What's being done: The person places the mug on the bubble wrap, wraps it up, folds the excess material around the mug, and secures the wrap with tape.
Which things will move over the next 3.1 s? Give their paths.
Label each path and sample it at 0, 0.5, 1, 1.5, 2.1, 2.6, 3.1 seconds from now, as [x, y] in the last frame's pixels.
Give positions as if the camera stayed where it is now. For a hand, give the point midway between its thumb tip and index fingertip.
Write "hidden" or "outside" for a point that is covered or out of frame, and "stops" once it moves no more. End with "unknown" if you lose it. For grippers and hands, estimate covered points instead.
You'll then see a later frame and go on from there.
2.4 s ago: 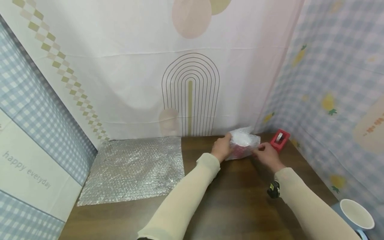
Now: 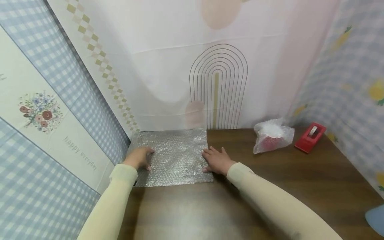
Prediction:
bubble wrap sheet: [172, 158] [176, 157] [181, 157] [189, 156] [197, 155] [203, 155] [205, 155]
left hand: [154, 160] [158, 160] [165, 159] [173, 158] [182, 157] [187, 156] [189, 156]
right hand: [204, 161] [208, 162] [216, 162] [224, 162] [234, 161] [240, 160] [242, 159]

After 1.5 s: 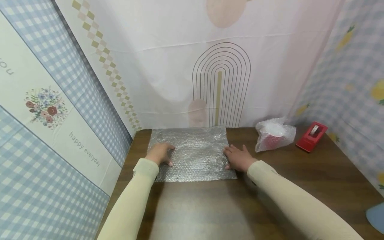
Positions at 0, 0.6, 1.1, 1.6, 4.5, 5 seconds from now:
bubble wrap sheet: [191, 154] [199, 154] [205, 153] stops
light blue mug: [376, 217] [376, 217] [376, 217] [376, 217] hidden [289, 174]
left hand: [175, 156] [184, 155] [189, 155] stops
right hand: [225, 160] [236, 160] [242, 159] [244, 158] unknown

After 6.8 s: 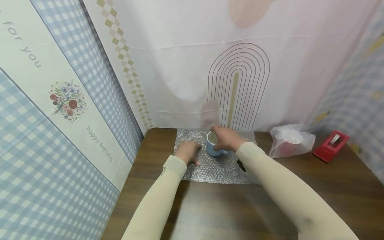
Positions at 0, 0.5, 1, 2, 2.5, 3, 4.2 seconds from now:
right hand: [215, 139] [214, 140] [214, 141] [250, 134] [250, 129] [232, 128] [214, 139]

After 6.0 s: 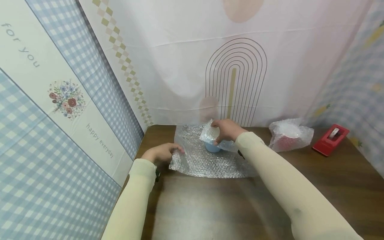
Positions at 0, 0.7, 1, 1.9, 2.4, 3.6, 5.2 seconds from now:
bubble wrap sheet: [210, 154] [223, 153] [223, 152] [223, 151] [223, 151] [216, 146] [224, 149]
left hand: [177, 155] [207, 134] [213, 131] [213, 127] [203, 121] [193, 129] [214, 132]

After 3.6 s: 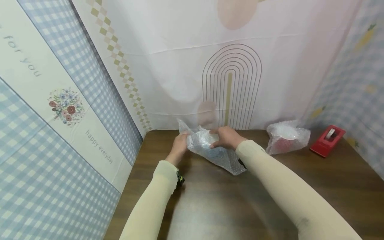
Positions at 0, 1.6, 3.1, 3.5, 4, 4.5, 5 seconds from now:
bubble wrap sheet: [215, 149] [222, 151] [226, 148] [226, 145] [220, 147] stops
light blue mug: [211, 145] [216, 146] [218, 146] [219, 145] [215, 146] stops
left hand: [192, 133] [212, 135] [216, 146] [218, 146] [219, 146] [214, 140] [214, 145]
right hand: [211, 139] [216, 136] [252, 137] [245, 130] [220, 130] [214, 134] [217, 137]

